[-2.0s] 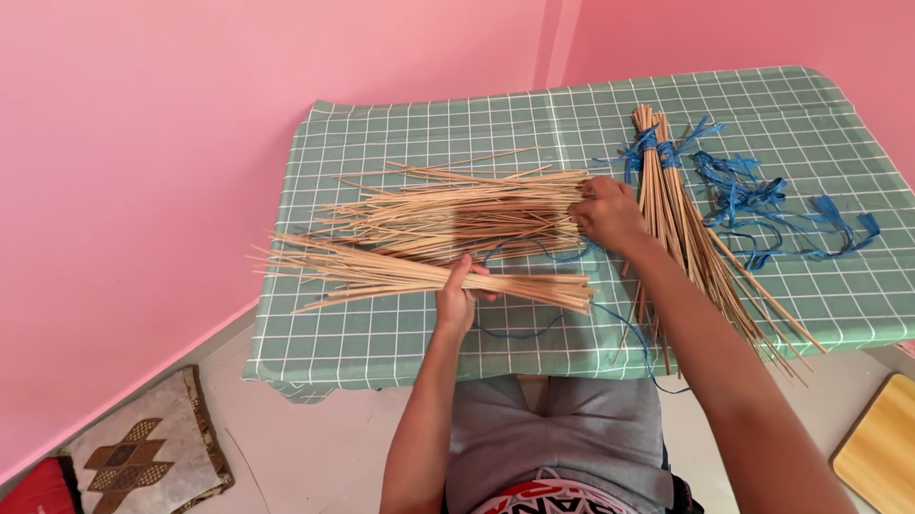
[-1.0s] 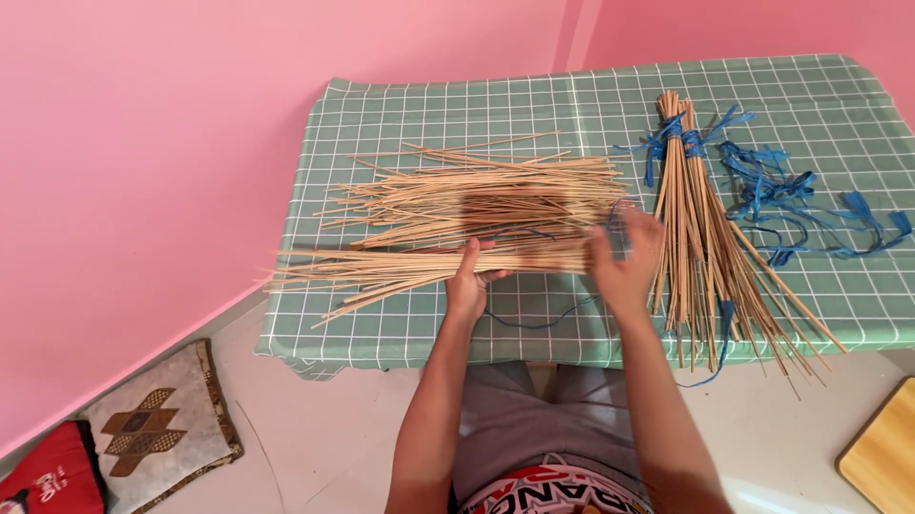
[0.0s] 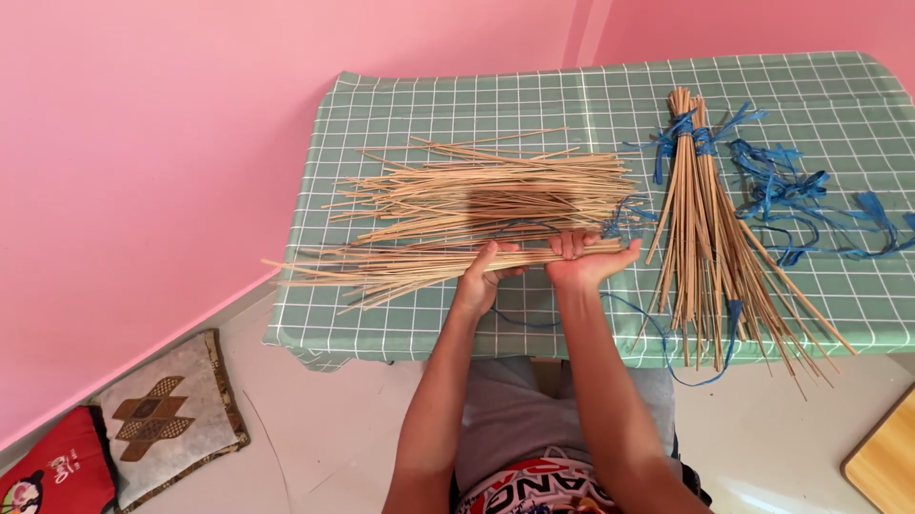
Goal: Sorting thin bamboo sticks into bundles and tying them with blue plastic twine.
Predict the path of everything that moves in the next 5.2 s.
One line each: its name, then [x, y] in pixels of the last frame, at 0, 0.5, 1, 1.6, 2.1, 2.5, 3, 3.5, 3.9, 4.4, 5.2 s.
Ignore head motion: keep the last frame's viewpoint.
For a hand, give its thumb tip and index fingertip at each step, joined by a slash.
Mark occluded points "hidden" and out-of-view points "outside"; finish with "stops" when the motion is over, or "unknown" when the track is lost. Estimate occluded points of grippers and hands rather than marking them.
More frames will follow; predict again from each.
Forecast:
single thin bamboo stick: hidden hidden hidden hidden hidden hidden hidden [477, 130] [473, 176] hidden hidden
left hand: [491, 242]/[512, 246] [490, 244]/[515, 251] [498, 251]/[515, 254] [491, 246]/[513, 253] [474, 242]/[501, 248] [475, 242]/[502, 250] [470, 242]/[498, 250] [476, 239]/[500, 246] [484, 235]/[503, 236] [484, 242]/[493, 243] [488, 244]/[498, 248]
right hand: [646, 239]/[597, 244] [631, 245]/[594, 256] [630, 249]/[596, 259] [634, 239]/[593, 246] [657, 234]/[614, 225] [697, 193]/[724, 174] [579, 197]/[577, 186] [597, 171]/[594, 172] [576, 246]/[566, 247] [629, 238]/[634, 221] [623, 255]/[657, 259]

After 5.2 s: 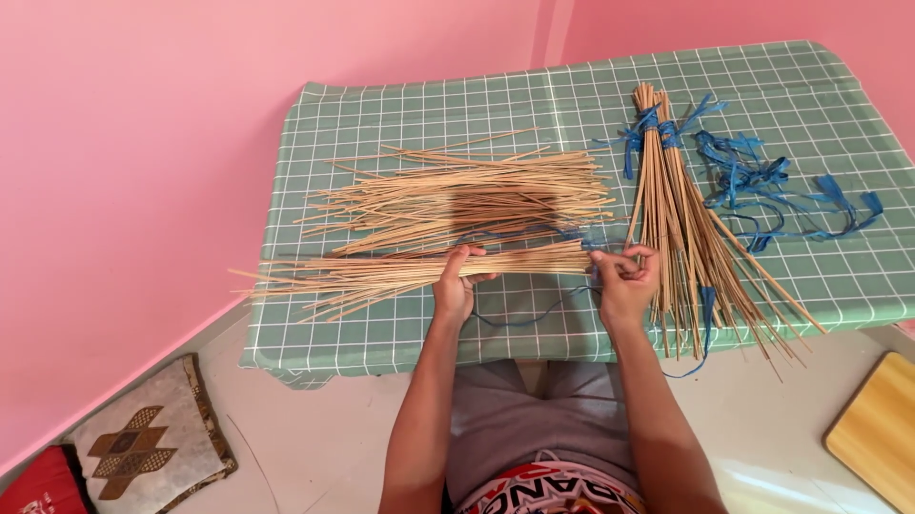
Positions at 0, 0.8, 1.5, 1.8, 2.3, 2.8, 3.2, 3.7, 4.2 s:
long strand of blue plastic twine: [586, 287] [590, 289] [576, 300] [569, 315] stops
single thin bamboo stick: hidden hidden hidden hidden hidden [475, 203] [525, 192] [451, 256] hidden
right hand: [596, 251]/[629, 252] [619, 254]/[629, 251] [576, 273]/[594, 233] [592, 266]/[619, 233] [552, 206]/[554, 196] [589, 185]/[588, 180] [686, 149]/[699, 151] [596, 226]/[600, 227] [581, 246]/[583, 242]

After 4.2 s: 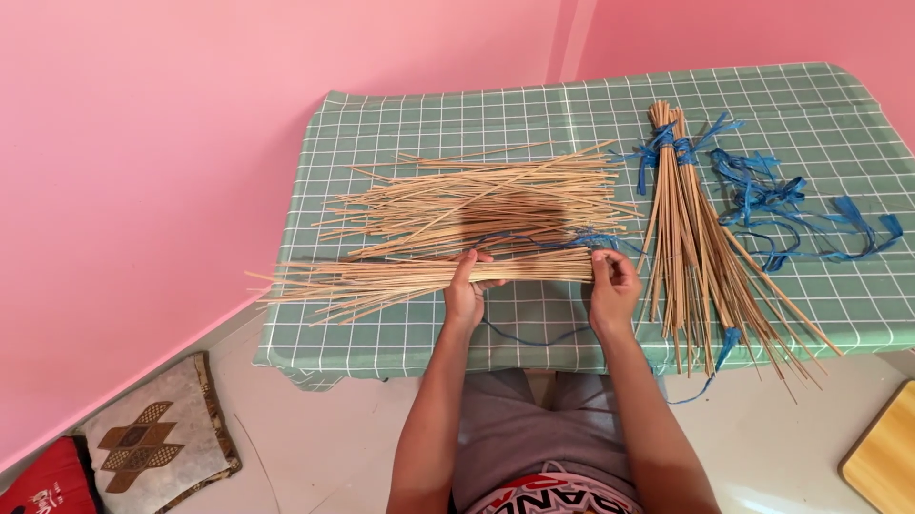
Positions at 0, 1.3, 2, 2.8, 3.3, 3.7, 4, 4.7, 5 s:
single thin bamboo stick: hidden hidden [485, 199] [498, 165] [466, 249] [468, 255] [474, 240] [479, 189] [473, 155]
left hand: [469, 250]/[483, 259] [463, 247]/[481, 260] [464, 249]/[478, 260] [470, 248]/[486, 246] [461, 246]/[472, 233] [475, 254]/[478, 235] [475, 255]/[477, 232] [475, 253]/[483, 244] [476, 253]/[487, 250]
right hand: [595, 254]/[596, 250] [566, 196]/[567, 191] [591, 200]/[589, 189] [650, 198]/[652, 197] [612, 227]/[614, 224] [617, 226]/[618, 223] [625, 227]/[628, 224] [610, 239]/[615, 236] [613, 240]/[617, 234]

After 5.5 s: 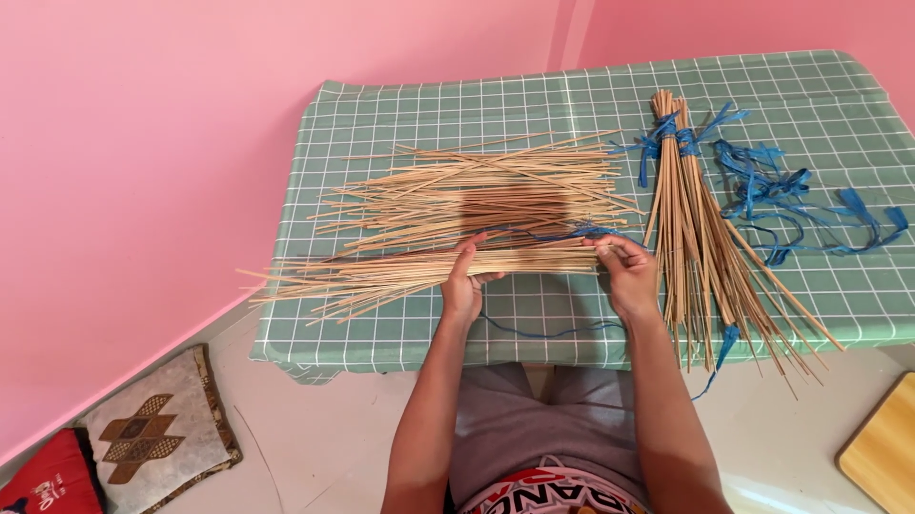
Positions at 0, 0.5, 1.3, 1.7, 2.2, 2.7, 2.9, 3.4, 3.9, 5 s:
left hand: [470, 245]/[480, 235] [459, 246]/[467, 246] [460, 247]/[470, 248] [463, 244]/[474, 257] [464, 241]/[476, 254] [464, 241]/[476, 256] [464, 241]/[477, 255] [464, 241]/[478, 255] [474, 242]/[482, 230] [476, 249]/[487, 249]
right hand: [593, 247]/[595, 238] [593, 259]/[664, 234] [583, 265]/[599, 232] [594, 258]/[592, 241] [593, 239]/[604, 214] [562, 194]/[560, 187] [560, 199]/[564, 169] [570, 185]/[565, 179] [528, 236]/[520, 234] [555, 236]/[552, 238]

